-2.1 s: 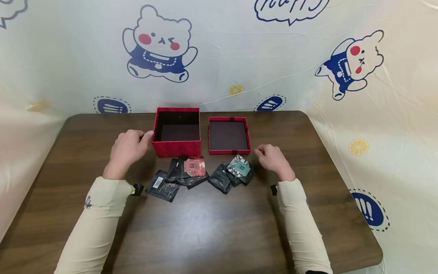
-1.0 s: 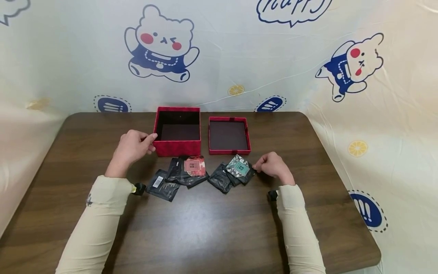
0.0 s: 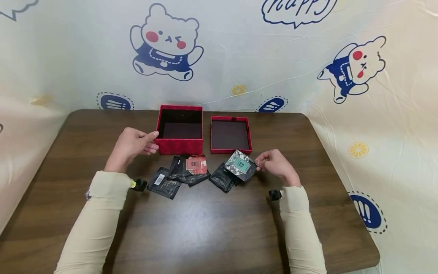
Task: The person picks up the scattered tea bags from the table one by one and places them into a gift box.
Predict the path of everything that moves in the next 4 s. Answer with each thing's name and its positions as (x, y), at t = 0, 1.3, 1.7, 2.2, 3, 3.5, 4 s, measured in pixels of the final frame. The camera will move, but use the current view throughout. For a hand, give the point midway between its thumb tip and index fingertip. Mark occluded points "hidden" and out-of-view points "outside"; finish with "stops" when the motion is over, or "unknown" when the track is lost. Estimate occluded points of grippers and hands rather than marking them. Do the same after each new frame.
teal patterned tea bag: (241, 166) (209, 133) (192, 123) (183, 122) (183, 131) (178, 134) (178, 134)
right hand: (251, 164) (218, 136) (203, 126) (190, 122) (184, 126) (193, 122) (214, 132)

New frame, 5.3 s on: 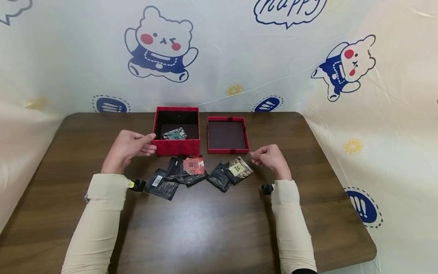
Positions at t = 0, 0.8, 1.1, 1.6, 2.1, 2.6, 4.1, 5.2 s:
yellow patterned tea bag: (238, 170) (237, 170) (237, 169) (236, 168) (226, 146) (209, 135) (187, 123) (179, 130)
right hand: (245, 157) (245, 171) (244, 171) (246, 166) (234, 145) (219, 136) (196, 123) (182, 128)

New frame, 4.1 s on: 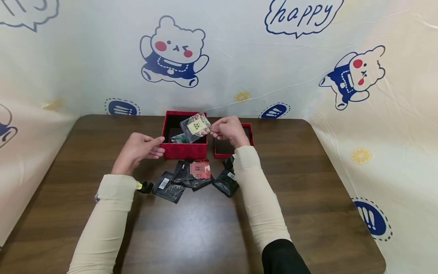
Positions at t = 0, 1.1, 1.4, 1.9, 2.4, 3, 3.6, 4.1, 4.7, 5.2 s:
yellow patterned tea bag: (196, 127) (188, 134) (190, 135) (192, 139) stops
right hand: (205, 128) (191, 132) (191, 132) (200, 133) (216, 142) (230, 153) (237, 167) (237, 176) (238, 179) (240, 172)

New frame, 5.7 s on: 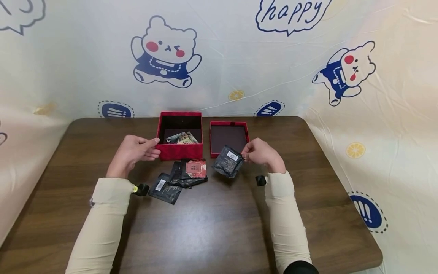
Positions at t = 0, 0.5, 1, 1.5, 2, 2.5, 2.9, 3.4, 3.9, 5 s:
black tea bag with barcode: (229, 162) (218, 141) (205, 131) (190, 127) (180, 129) (184, 135) stops
right hand: (239, 157) (231, 140) (216, 131) (201, 127) (192, 128) (187, 130) (189, 132) (200, 138) (201, 149) (197, 178)

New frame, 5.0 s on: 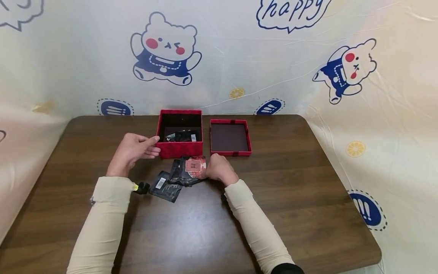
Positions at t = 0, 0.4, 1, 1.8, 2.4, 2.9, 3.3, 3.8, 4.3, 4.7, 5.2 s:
red patterned tea bag: (194, 167) (195, 165) (194, 171) (200, 167) (198, 157) (191, 144) (189, 138) (188, 131) (188, 124) (193, 129) (196, 127)
right hand: (197, 176) (202, 176) (203, 172) (209, 160) (205, 150) (199, 136) (197, 131) (196, 125) (194, 119) (191, 126) (194, 126)

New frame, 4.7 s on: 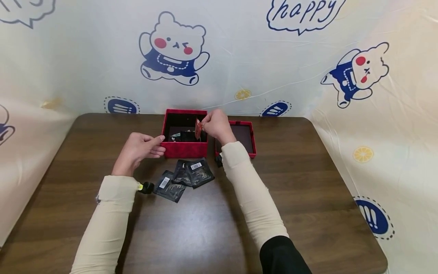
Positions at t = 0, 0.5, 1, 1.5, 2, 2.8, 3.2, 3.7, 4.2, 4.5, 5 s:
red patterned tea bag: (198, 129) (202, 128) (202, 128) (198, 127) (192, 135) stops
right hand: (197, 126) (200, 126) (199, 125) (198, 129) (194, 133) (206, 156) (208, 167) (207, 175) (208, 175) (210, 172) (213, 172)

